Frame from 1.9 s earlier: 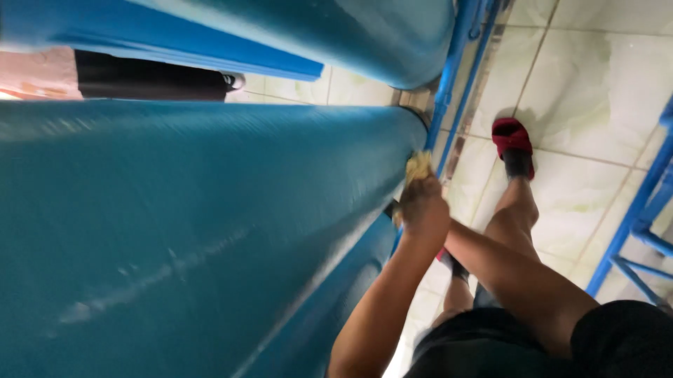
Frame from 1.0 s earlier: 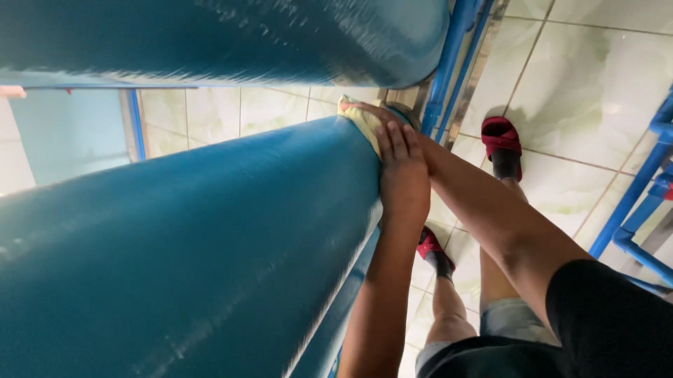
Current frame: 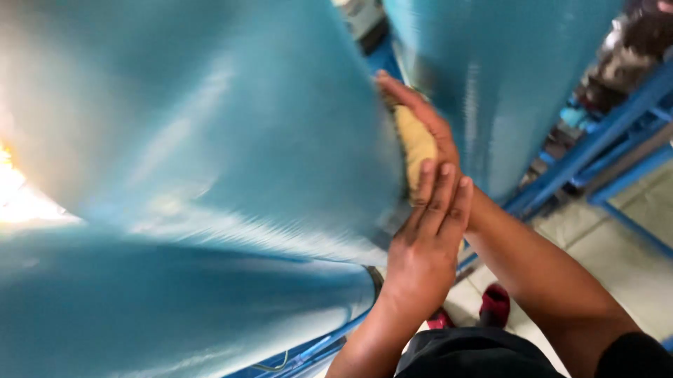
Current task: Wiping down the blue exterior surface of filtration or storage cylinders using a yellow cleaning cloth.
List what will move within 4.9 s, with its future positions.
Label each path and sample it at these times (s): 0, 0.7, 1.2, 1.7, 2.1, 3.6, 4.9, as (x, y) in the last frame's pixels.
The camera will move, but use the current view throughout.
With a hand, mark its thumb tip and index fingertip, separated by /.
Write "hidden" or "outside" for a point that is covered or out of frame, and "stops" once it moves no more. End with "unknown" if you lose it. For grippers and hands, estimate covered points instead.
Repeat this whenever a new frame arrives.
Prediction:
yellow cleaning cloth: (415, 147) outside outside outside outside outside outside
left hand: (448, 225)/(466, 180) (490, 60)/outside (412, 15)/outside outside outside outside (457, 26)/(430, 11)
right hand: (410, 121)/(390, 85) outside (375, 4)/(338, 8) outside outside unknown

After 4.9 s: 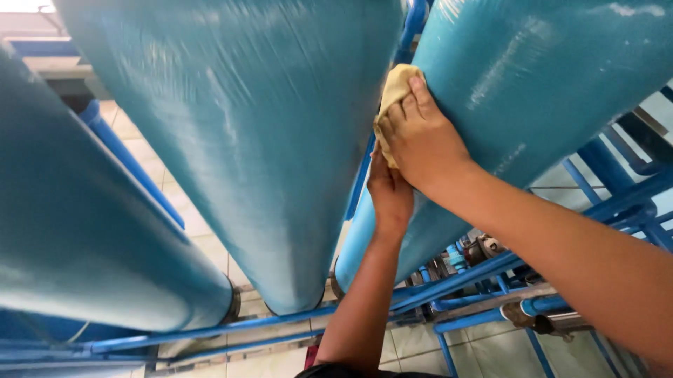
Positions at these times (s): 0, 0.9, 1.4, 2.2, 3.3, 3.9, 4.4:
yellow cleaning cloth: (393, 105) (383, 113) (374, 129) (360, 153) (366, 101) (376, 191) (368, 173)
left hand: (392, 157)/(387, 134) (444, 209)/(400, 175) (373, 167)/(373, 160) (383, 220)/(379, 192) (367, 197)/(346, 165) (384, 258)/(379, 220) (395, 237)/(368, 208)
right hand: (391, 143)/(392, 108) (390, 161)/(381, 122) (341, 125)/(339, 98) (376, 198)/(360, 174) (357, 153)/(355, 108) (389, 214)/(376, 187) (379, 206)/(367, 175)

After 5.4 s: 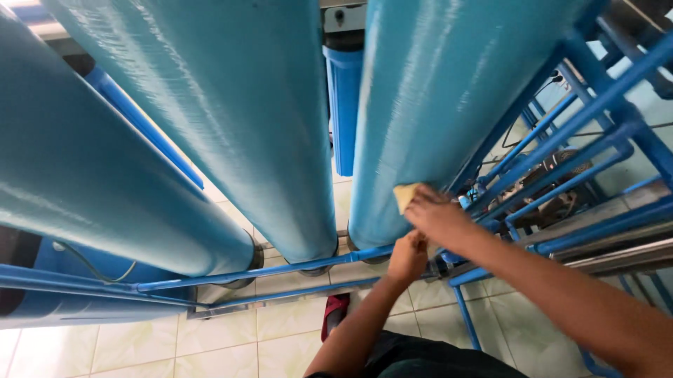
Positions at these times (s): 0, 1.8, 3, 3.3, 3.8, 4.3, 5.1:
yellow cleaning cloth: (408, 200) hidden (445, 107) (409, 126) (300, 217) (305, 270) (399, 81)
right hand: (418, 219)/(408, 207) (477, 71)/(516, 72) (405, 136)/(438, 132) (400, 151)/(419, 149) (325, 229)/(331, 219) (344, 262)/(365, 250) (428, 43)/(481, 15)

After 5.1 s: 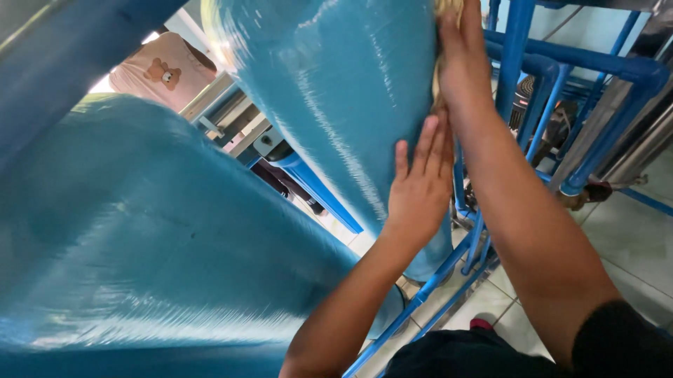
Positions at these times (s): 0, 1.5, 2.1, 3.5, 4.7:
yellow cleaning cloth: (441, 58) (454, 89) (455, 187) (388, 249) (495, 306)
left hand: (440, 168)/(445, 125) (391, 123)/(417, 78) (440, 137)/(463, 99) (360, 254)/(345, 228) (521, 308)/(518, 311)
right hand: (444, 23)/outside (459, 77)/(473, 54) (443, 192)/(474, 166) (390, 263)/(408, 236) (538, 293)/(548, 311)

